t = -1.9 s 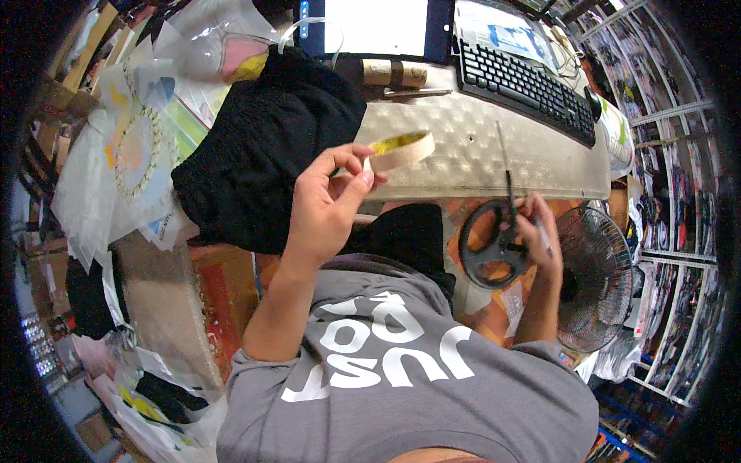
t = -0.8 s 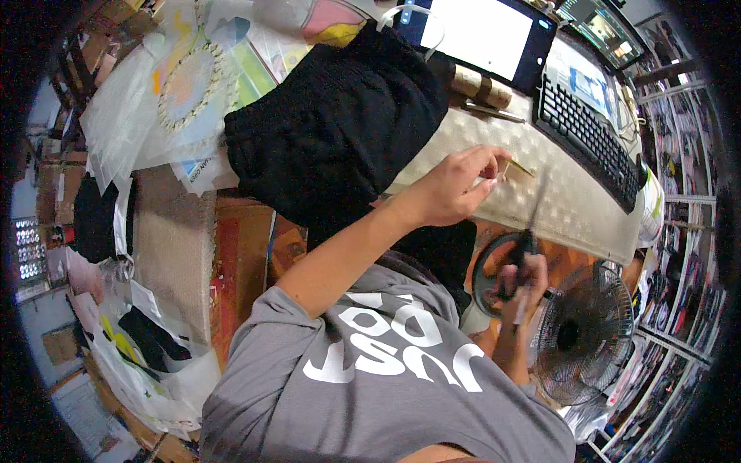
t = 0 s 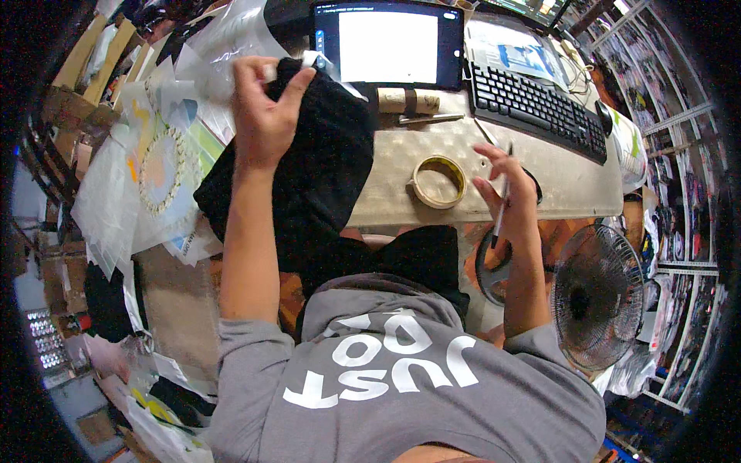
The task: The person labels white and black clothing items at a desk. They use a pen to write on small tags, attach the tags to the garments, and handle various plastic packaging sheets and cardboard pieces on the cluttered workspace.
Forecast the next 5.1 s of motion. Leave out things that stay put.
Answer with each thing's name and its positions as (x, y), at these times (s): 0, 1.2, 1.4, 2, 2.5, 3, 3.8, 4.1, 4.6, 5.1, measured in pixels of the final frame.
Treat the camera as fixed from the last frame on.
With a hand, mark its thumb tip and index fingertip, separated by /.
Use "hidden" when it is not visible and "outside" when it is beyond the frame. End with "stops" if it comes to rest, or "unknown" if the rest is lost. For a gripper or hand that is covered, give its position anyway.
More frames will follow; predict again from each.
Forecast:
clear ballpoint pen: (502, 203) hidden hidden (495, 59) (446, 64) (408, 72) (427, 124) (441, 150) (388, 179) (317, 218)
black shorts with white drawstring: (303, 162) (198, 166) (166, 129) (267, 167) (274, 145) (285, 158) (312, 169) (319, 176) (322, 176) (340, 163)
small masking tape tag: hidden hidden hidden hidden hidden (154, 129) (210, 189) (236, 205) hidden hidden
right hand: (473, 181)/(495, 172) outside outside (410, 29)/(422, 15) (550, 156)/(585, 128) (359, 50)/(387, 40) (423, 149)/(416, 130) (422, 137)/(425, 112) (359, 151)/(372, 136) (295, 217)/(298, 191)

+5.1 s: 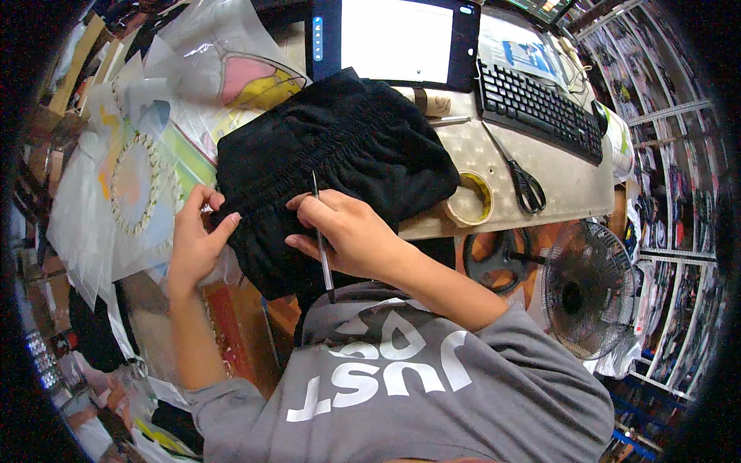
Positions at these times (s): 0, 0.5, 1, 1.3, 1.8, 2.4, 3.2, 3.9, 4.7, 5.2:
clear ballpoint pen: (322, 241) (289, 231) (301, 217) (312, 199) (310, 214) (317, 212) (307, 223) (314, 203) (303, 218) (304, 213)
black shorts with white drawstring: (336, 168) (339, 165) (320, 168) (290, 192) (281, 199) (280, 197) (326, 164) (277, 197) (278, 195) (271, 201)
left hand: (232, 215)/(217, 202) (247, 225)/(229, 209) (249, 219)/(236, 203) (252, 217)/(236, 200) (251, 218)/(231, 200) (251, 218)/(230, 202) (246, 226)/(225, 208) (250, 220)/(227, 204) stops
right hand: (297, 241)/(299, 211) (250, 207)/(231, 207) (244, 206)/(264, 206) (255, 193)/(276, 205) (257, 208)/(276, 211) (261, 205)/(281, 211) (255, 211)/(275, 217) (264, 194)/(285, 207) (258, 206)/(276, 214) (260, 200)/(285, 214)

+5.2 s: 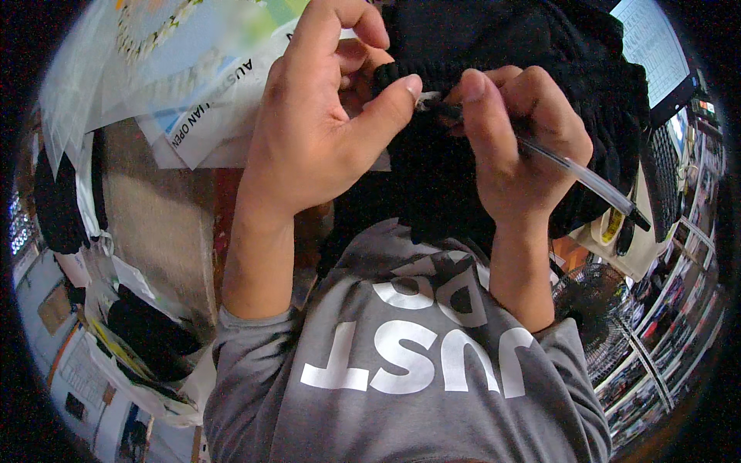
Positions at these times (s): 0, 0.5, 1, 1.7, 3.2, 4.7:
clear ballpoint pen: (546, 156) (549, 161) (551, 157) hidden hidden (606, 201)
black shorts with white drawstring: (492, 93) (491, 101) (489, 100) (511, 136) hidden hidden
left hand: (411, 86)/(379, 35) (413, 85)/(375, 39) (412, 84)/(371, 40) (394, 133)/(326, 59) unknown
right hand: (463, 74)/(495, 126) (464, 77)/(501, 132) (464, 71)/(491, 122) (679, 161)/(669, 120) (624, 143)/(613, 117) (616, 150)/(596, 131)

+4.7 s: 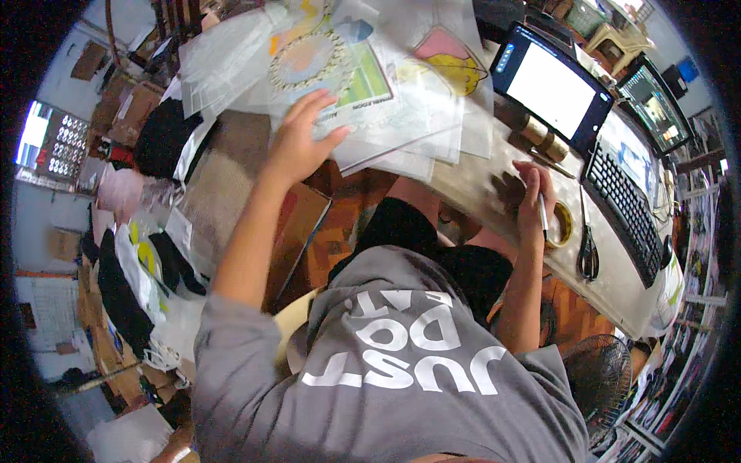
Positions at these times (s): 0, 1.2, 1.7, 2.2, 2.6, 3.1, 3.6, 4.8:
transfer sheet with floral racket print: (304, 60) (294, 64) (266, 34) (287, 60) (255, 42) (272, 44) (289, 47) (289, 47)
transfer sheet with green Wimbledon court print: (361, 79) (346, 79) (263, 50) (331, 71) (328, 73) stops
transfer sheet with flowers and white court lines: hidden (226, 54) (226, 54) (226, 54) (248, 57) (266, 60) (341, 67) (281, 63)
left hand: (335, 132)/(327, 100) (348, 107)/(337, 87) (264, 63)/(262, 61) (351, 121)/(346, 105) (297, 14)/(289, 12) (209, 70)/(209, 67) (316, 92)/(299, 63) (295, 95)/(274, 69)

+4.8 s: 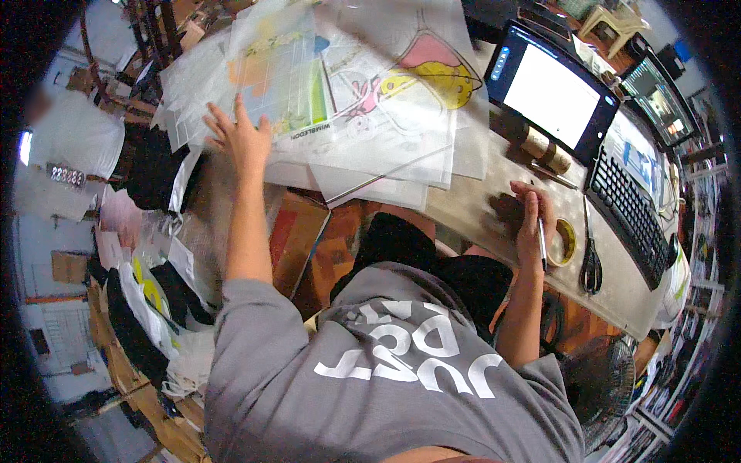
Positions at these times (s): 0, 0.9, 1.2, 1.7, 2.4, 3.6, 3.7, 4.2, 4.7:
clear ballpoint pen: (542, 235) (462, 169) (443, 164) (403, 156) (408, 152) (438, 149) (479, 145) (439, 154) (397, 166)
transfer sheet with pink and yellow pickleball print: (426, 74) (415, 79) (370, 67) (259, 56) (248, 59) (261, 54) (262, 57) (238, 67) (233, 66)
transfer sheet with white GAME SET MATCH lettering: hidden (329, 34) (314, 21) outside (286, 12) hidden hidden hidden hidden
transfer sheet with white JUST DINK IT lettering: hidden (394, 133) (394, 133) (394, 133) (366, 132) (387, 147) (423, 138) (657, 163) (632, 148)
left hand: (276, 119)/(250, 95) (321, 119)/(312, 102) (378, 162)/(350, 122) (238, 118)/(235, 115) (228, 117)/(222, 108) (232, 105)/(227, 96) (235, 106)/(230, 97) (225, 120)/(219, 111) (220, 122)/(213, 113)
right hand: (530, 191)/(518, 186) (459, 142)/(465, 139) (373, 109)/(372, 104) (402, 135)/(426, 110) (403, 144)/(420, 122) (454, 139)/(456, 124) (483, 146)/(481, 129) (668, 211)/(673, 217) (386, 146)/(403, 114)

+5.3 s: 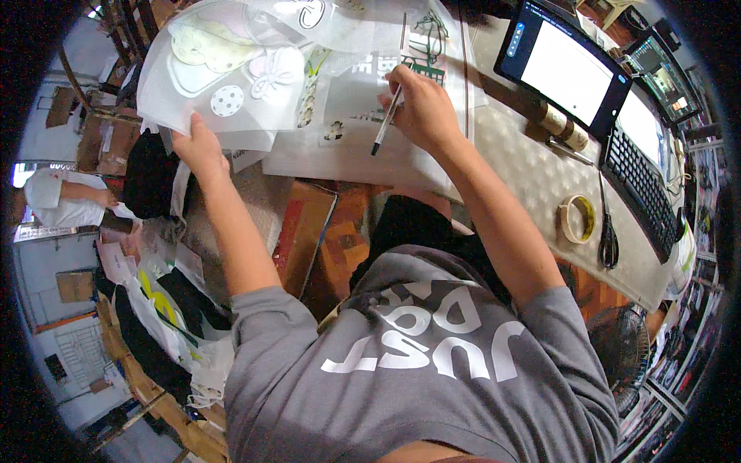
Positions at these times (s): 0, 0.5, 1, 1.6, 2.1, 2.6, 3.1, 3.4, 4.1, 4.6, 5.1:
clear ballpoint pen: (390, 106) (393, 121) (386, 117) (400, 116) (400, 118) (374, 121) (371, 116) (367, 122) (427, 125) stops
transfer sheet with pink and yellow pickleball print: (211, 52) (192, 77) (200, 18) (200, 29) (282, 72) (292, 56) (263, 41) (236, 45) (274, 73) stops
transfer sheet with white GAME SET MATCH lettering: hidden (246, 5) hidden hidden (213, 18) outside (253, 9) (265, 5) outside stops
transfer sheet with green net print: (417, 72) (421, 73) (413, 77) (413, 77) (413, 77) (413, 77) (413, 77) (413, 77) (410, 91) (339, 29) (318, 27)
left hand: (196, 112)/(187, 104) (172, 117)/(166, 113) (160, 10)/outside (218, 21)/(214, 6) (302, 128)/(313, 101) (320, 119)/(299, 97) (251, 96)/(256, 96) (227, 98)/(239, 97) (396, 136)/(395, 102) (293, 74)/(300, 67) (283, 82)/(294, 70)
right hand: (384, 97)/(395, 88) (395, 102)/(401, 93) (380, 107)/(399, 85) (384, 110)/(408, 85) (385, 110)/(410, 91) (382, 99)/(390, 82) (388, 104)/(384, 74) (366, 101)/(378, 75) (431, 109)/(448, 97) (431, 108)/(446, 88) (429, 111)/(446, 86)

